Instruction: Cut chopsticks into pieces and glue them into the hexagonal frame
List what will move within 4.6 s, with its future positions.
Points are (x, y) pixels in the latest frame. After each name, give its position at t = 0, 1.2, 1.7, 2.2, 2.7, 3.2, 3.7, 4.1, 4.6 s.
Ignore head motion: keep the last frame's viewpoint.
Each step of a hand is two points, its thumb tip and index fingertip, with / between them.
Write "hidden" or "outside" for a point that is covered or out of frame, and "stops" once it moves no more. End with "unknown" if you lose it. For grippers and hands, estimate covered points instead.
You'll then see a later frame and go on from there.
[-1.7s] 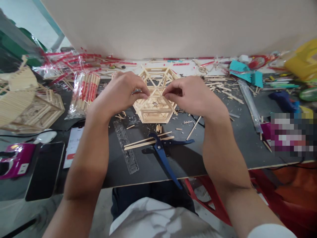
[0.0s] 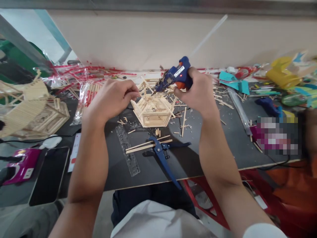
blue hot glue gun: (175, 75) (170, 82) (170, 83) (172, 81) (171, 82) (171, 81) (176, 78) (190, 79) (187, 81)
right hand: (176, 88)/(180, 81) (172, 95)/(173, 88) (174, 96)/(174, 89) (174, 94)/(176, 88) (174, 93)/(173, 90) (173, 93)/(174, 90) (179, 91)/(183, 90) (192, 92)/(202, 89) (191, 93)/(198, 90)

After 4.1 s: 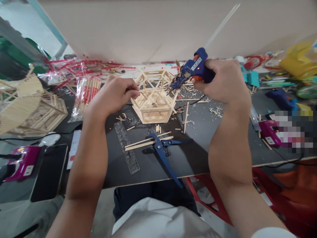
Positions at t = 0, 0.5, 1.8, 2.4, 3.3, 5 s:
blue hot glue gun: (193, 69) (189, 71) (205, 110) hidden hidden hidden
short chopstick piece: (143, 95) (143, 95) (154, 96) (158, 91) (153, 97) (154, 96)
left hand: (137, 93)/(138, 96) (137, 93)/(138, 96) (151, 93)/(152, 94) (154, 92)/(157, 94) (147, 97)/(150, 97) (141, 96)/(148, 100)
right hand: (194, 84)/(205, 79) (193, 85)/(202, 81) (203, 106)/(209, 107) (161, 91)/(160, 95) (157, 97)/(158, 99) (164, 95)/(161, 98)

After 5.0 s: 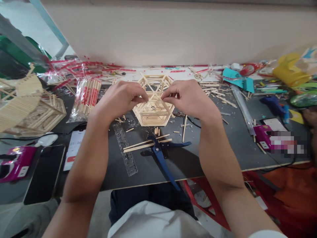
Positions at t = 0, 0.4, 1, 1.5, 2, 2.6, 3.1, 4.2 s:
left hand: (142, 99)/(148, 103) (141, 97)/(149, 98) (141, 98)/(149, 103) (143, 98)/(149, 101) (142, 98)/(148, 103) (143, 100)/(150, 104) (144, 99)/(149, 103) (125, 94)/(127, 90)

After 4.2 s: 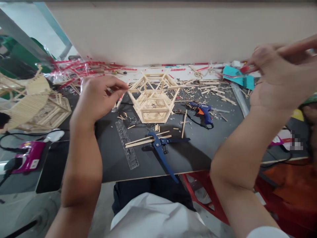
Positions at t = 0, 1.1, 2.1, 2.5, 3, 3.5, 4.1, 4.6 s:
hexagonal chopstick frame: (154, 99) (155, 98) (145, 81) (148, 79) (146, 83) (141, 86) (148, 94) (153, 99)
left hand: (126, 92)/(128, 88) (154, 110)/(154, 107) (155, 125)/(153, 112) (155, 126)/(155, 115) (154, 125)/(152, 114) (149, 118)/(146, 113) (128, 97)/(132, 103) (121, 77)/(140, 92)

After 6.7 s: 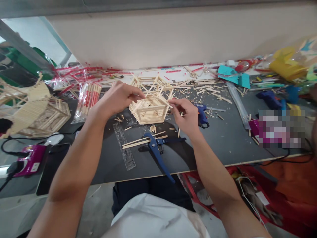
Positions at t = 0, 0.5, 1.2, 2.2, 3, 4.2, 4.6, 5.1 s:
medium-length chopstick piece: (179, 132) (179, 132) (179, 132) (179, 132) (179, 132) (176, 126) (178, 130) (173, 92)
left hand: (138, 98)/(145, 99) (142, 95)/(145, 90) (120, 110)/(122, 110) (139, 124)/(140, 123) (139, 127)/(139, 128) (138, 136)/(138, 138) (139, 135)/(137, 136) (127, 100)/(131, 110)
right hand: (172, 105)/(168, 104) (173, 106)/(169, 103) (185, 101)/(184, 99) (187, 108)/(186, 103) (177, 116)/(182, 118) (181, 124)/(173, 126) (181, 127)/(180, 132) (178, 99)/(176, 99)

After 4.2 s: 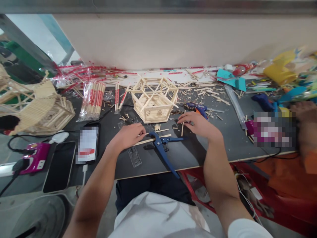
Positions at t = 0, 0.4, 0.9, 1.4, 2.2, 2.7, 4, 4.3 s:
hexagonal chopstick frame: (155, 101) (155, 101) (155, 101) (154, 101) (154, 95) stops
medium-length chopstick piece: (183, 124) (184, 128) (185, 93) (175, 95) (178, 118) (170, 116) stops
left hand: (144, 134)/(143, 136) (144, 133)/(142, 134) (136, 99)/(138, 109) (151, 103)/(149, 105) (150, 117)/(144, 116) stops
right hand: (185, 123)/(177, 125) (184, 126)/(183, 130) (185, 99)/(181, 99) (180, 101)/(175, 99) (182, 115)/(178, 116) (175, 111)/(170, 113) (172, 111)/(174, 111) (172, 111)/(173, 111)

